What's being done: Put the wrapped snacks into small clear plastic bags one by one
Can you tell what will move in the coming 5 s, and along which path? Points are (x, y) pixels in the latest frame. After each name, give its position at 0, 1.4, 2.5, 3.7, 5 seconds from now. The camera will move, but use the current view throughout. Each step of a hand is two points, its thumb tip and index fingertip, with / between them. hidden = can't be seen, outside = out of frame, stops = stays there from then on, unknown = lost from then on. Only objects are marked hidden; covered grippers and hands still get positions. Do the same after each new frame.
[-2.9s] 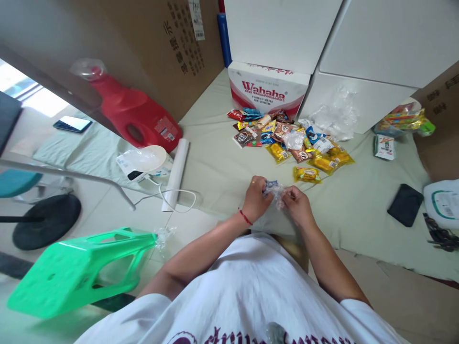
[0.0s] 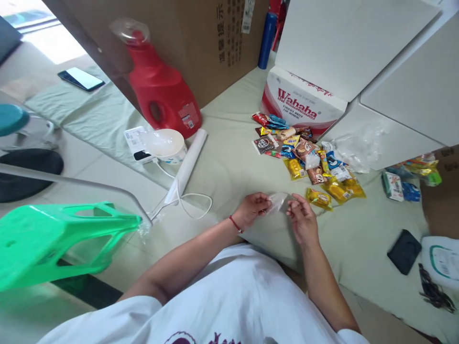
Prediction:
clear plastic bag: (277, 203) (271, 213) (267, 216) (283, 223) (276, 214)
left hand: (276, 204)/(270, 204) (276, 215)/(269, 200) (283, 198)/(272, 200) (282, 195)/(273, 199) (262, 175)/(256, 182)
right hand: (291, 203)/(290, 197) (277, 203)/(276, 200) (312, 208)/(308, 202) (335, 213)/(324, 207) (298, 229)/(299, 214)

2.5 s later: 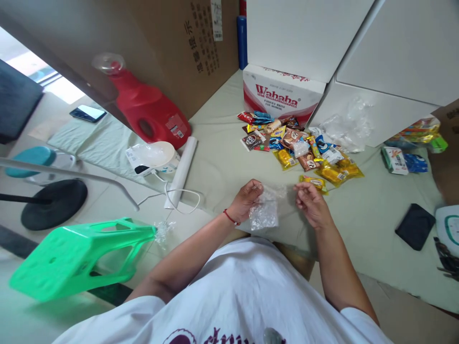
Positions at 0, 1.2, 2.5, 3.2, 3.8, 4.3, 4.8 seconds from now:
clear plastic bag: (265, 209) (283, 214) (275, 207) (277, 199) (279, 203) (276, 206) (276, 206)
dark brown and white snack packet: (252, 140) (252, 140) (252, 140) (252, 140) (252, 140) (252, 140) (269, 131)
left hand: (266, 186)/(260, 191) (267, 184)/(261, 190) (252, 169)/(247, 177) (250, 161)/(244, 153) (261, 184)/(266, 178) (260, 192)/(257, 177) (259, 193)/(257, 177)
right hand: (297, 192)/(297, 187) (324, 194)/(316, 191) (289, 214)/(290, 200) (246, 225)/(239, 214) (245, 230)/(235, 221) (263, 146)/(254, 137) (261, 123)/(264, 124)

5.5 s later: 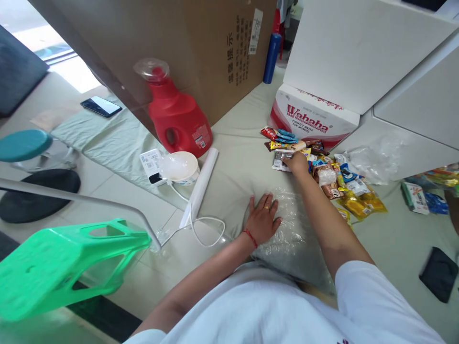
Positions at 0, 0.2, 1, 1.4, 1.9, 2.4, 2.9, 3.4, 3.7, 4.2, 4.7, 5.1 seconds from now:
clear plastic bag: (288, 227) (288, 227) (288, 227) (288, 227) (288, 227) (288, 227) (288, 227) (288, 227) (288, 227) (283, 223) (286, 217) (283, 210)
dark brown and white snack packet: (283, 161) (286, 161) (317, 218) (310, 245) (321, 222) (304, 231) (287, 229) (288, 220) (293, 219) stops
red-edged snack packet: (287, 166) (287, 166) (287, 166) (288, 221) (307, 207) (287, 222) (281, 222) stops
right hand: (284, 158)/(291, 159) (282, 156)/(287, 159) (322, 220)/(323, 217) (297, 226)/(299, 224) (314, 220)/(312, 216) (298, 215)/(294, 212) (289, 243)/(284, 219) (291, 215)/(284, 209) (313, 253)/(307, 243) (321, 255)/(314, 254) (318, 214)/(316, 218) (317, 206)/(314, 202)

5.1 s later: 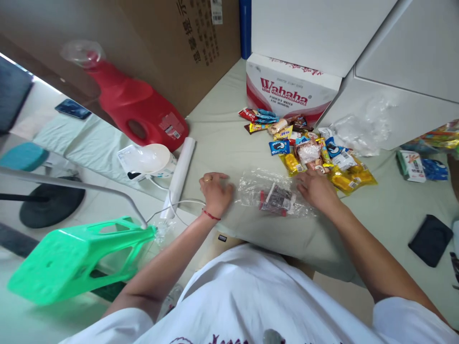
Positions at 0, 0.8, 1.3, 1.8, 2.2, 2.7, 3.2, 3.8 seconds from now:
clear plastic bag: (271, 194) (277, 198) (277, 201) (274, 203) (261, 205) (254, 208) (264, 206) (271, 206)
dark brown and white snack packet: (278, 198) (280, 203) (276, 207) (275, 207) (266, 214) (266, 210) (268, 205) (270, 205)
left hand: (229, 185)/(227, 179) (281, 197)/(283, 197) (277, 201)/(277, 203) (276, 194)/(268, 174) (259, 205)/(265, 187) (232, 199)/(233, 197) (254, 203)/(252, 209) (267, 206)/(258, 197)
right hand: (298, 186)/(296, 182) (288, 183)/(285, 174) (281, 181)/(281, 177) (279, 194)/(274, 194) (272, 214)/(260, 215) (268, 224)/(261, 214) (270, 217)/(261, 210) (290, 213)/(291, 209)

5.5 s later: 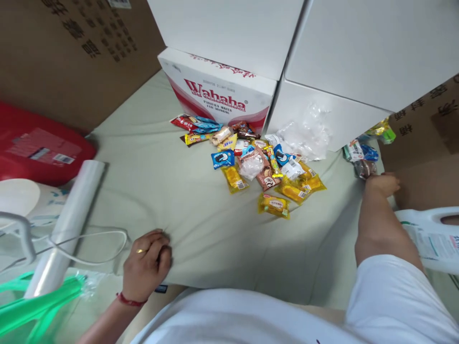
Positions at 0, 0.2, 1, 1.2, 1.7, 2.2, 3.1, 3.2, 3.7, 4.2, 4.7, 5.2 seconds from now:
clear plastic bag: (251, 165) (251, 165) (232, 206) (206, 247) (213, 248) (212, 255) (218, 246) (213, 248) (214, 251) (217, 255) (226, 256) (229, 247)
left hand: (167, 247)/(171, 243) (166, 246)/(171, 243) (171, 245)/(184, 240) (203, 245)/(203, 247) (197, 258)/(195, 255) (178, 262)/(183, 252) (194, 253)/(197, 251) (200, 260)/(201, 254) (208, 268)/(208, 259) (209, 272)/(210, 265) (169, 259)/(176, 252) (183, 240)/(183, 238)

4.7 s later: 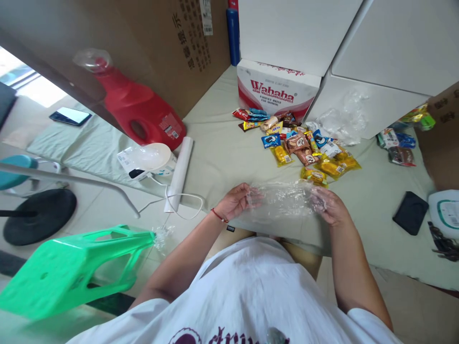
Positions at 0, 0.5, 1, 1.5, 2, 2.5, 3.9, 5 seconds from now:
clear plastic bag: (283, 200) (283, 195) (273, 198) (277, 199) (284, 199) (280, 200) (275, 199) (273, 197)
light brown snack packet: (298, 142) (298, 142) (298, 142) (298, 142) (298, 142) (298, 142) (293, 143) (269, 201)
left hand: (251, 191)/(249, 193) (254, 185)/(250, 187) (245, 180)/(241, 180) (258, 190)/(256, 193) (262, 199)/(258, 201) (239, 182)/(234, 184) (253, 180)/(255, 168) (247, 218)/(256, 205)
right hand: (315, 190)/(316, 193) (273, 212)/(270, 208) (279, 207)/(270, 205) (286, 207)/(277, 207) (289, 211)/(281, 211) (302, 230)/(294, 228) (296, 140)/(291, 130) (273, 237)/(272, 222)

